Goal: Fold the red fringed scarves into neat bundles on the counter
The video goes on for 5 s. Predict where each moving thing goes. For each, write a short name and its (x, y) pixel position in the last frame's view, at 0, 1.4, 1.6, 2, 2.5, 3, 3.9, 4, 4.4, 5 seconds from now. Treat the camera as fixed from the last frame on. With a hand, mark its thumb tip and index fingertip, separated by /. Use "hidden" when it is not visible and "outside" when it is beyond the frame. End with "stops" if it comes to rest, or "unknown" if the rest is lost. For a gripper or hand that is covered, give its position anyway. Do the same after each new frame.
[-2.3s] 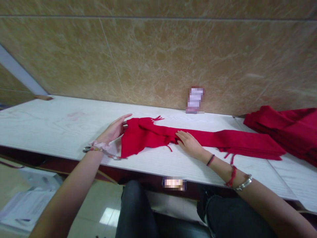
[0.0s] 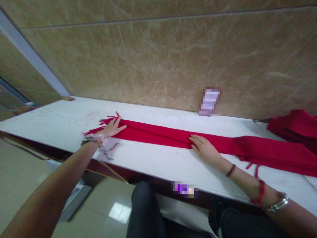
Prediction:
left hand: (129, 127)/(123, 116) (113, 124)/(114, 125) unknown
right hand: (192, 145)/(188, 139) (210, 145)/(198, 139) (210, 149)/(198, 144) (208, 149)/(198, 143) (209, 150)/(197, 145) (210, 147)/(199, 141) (209, 155)/(200, 145) (209, 155)/(200, 145) (197, 146)/(193, 136) (213, 145)/(210, 136)

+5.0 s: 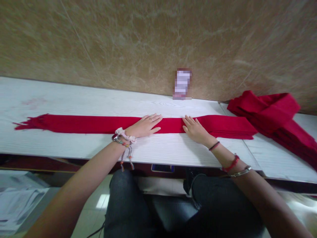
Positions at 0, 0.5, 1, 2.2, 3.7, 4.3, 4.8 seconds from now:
red fringed scarf: (163, 125) (162, 125) (163, 125) (163, 125) (157, 126) (160, 125) (157, 127)
left hand: (160, 128)/(163, 118) (160, 129)/(161, 118) (160, 129)/(162, 118) (158, 129)/(163, 121) (94, 129)/(111, 128) (38, 125)/(53, 115) (47, 125)/(69, 117)
right hand: (183, 127)/(182, 118) (169, 129)/(167, 120) (188, 128)/(186, 120) (185, 128)/(179, 122) (148, 135)/(142, 128) (148, 134)/(143, 129) (125, 135)/(119, 130)

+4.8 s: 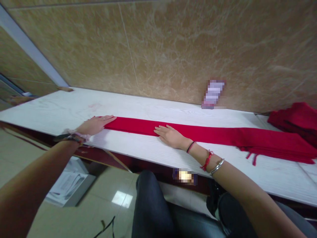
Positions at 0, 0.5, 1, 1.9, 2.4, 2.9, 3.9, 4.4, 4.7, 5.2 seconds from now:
left hand: (103, 123)/(116, 117) (99, 120)/(103, 116) (107, 122)/(113, 113) unknown
right hand: (159, 138)/(153, 132) (159, 132)/(154, 131) (158, 136)/(151, 134) (152, 134)/(149, 127) (152, 134)/(150, 127) (170, 131)/(169, 122) (180, 135)/(178, 126) unknown

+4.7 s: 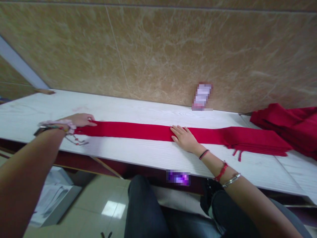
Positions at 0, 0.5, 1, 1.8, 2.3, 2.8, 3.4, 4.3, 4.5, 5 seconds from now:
red fringed scarf: (180, 134) (180, 135) (180, 133) (186, 133) (186, 130) (227, 114) (216, 133) (219, 133) stops
left hand: (98, 123)/(93, 123) (128, 135)/(134, 128) (156, 127)/(157, 126) (185, 129)/(181, 129) (186, 125)/(182, 126) (253, 89)/(252, 90) (249, 144)/(248, 128) (245, 142)/(261, 133) (244, 143)/(259, 134) (258, 137)/(259, 132)
right hand: (172, 137)/(170, 129) (167, 140)/(163, 131) (175, 140)/(170, 136) (189, 140)/(183, 140) (187, 136)/(184, 135) (261, 111)/(248, 99) (281, 137)/(268, 128) (297, 143)/(282, 130) (295, 143)/(281, 131) (288, 129)/(275, 120)

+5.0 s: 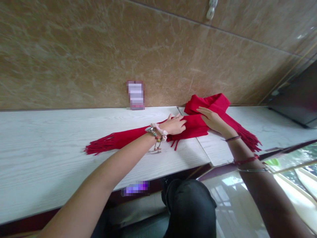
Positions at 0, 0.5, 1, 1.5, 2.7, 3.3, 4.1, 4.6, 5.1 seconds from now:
red fringed scarf: (158, 131) (147, 133) (109, 141) (110, 140) (114, 140) (116, 139) (115, 139) (119, 138) (118, 138)
left hand: (184, 127)/(187, 123) (175, 131)/(176, 123) (120, 145)/(124, 131) (84, 159)/(91, 142) (42, 154)/(52, 148) (9, 165)/(21, 154) (21, 158)/(44, 152) (20, 161)/(48, 151) (26, 163)/(46, 155)
right hand: (201, 116)/(194, 111) (182, 125)/(181, 119) (148, 127)/(149, 120) (115, 146)/(110, 137) (105, 152)/(103, 151) (101, 155)/(99, 154) (70, 163)/(64, 158) (71, 167)/(65, 160) (70, 167)/(64, 160)

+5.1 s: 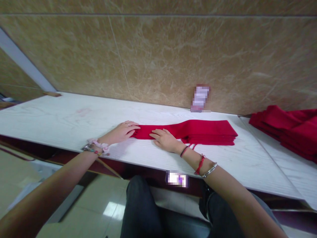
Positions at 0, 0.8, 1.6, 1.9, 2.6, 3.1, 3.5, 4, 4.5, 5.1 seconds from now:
left hand: (134, 131)/(139, 129) (139, 121)/(140, 123) (138, 126)/(139, 128) (138, 123)/(140, 125) (143, 125)/(141, 116) (141, 125)/(141, 113) (138, 125)/(140, 112) (124, 121)/(130, 109) (137, 130)/(141, 122) (121, 130)/(128, 126)
right hand: (153, 141)/(149, 136) (149, 130)/(148, 130) (145, 131)/(146, 127) (147, 125)/(148, 129) (150, 119)/(150, 124) (151, 119)/(151, 124) (152, 119)/(152, 123) (148, 125)/(148, 126) (144, 132)/(144, 132) (144, 138)/(140, 134)

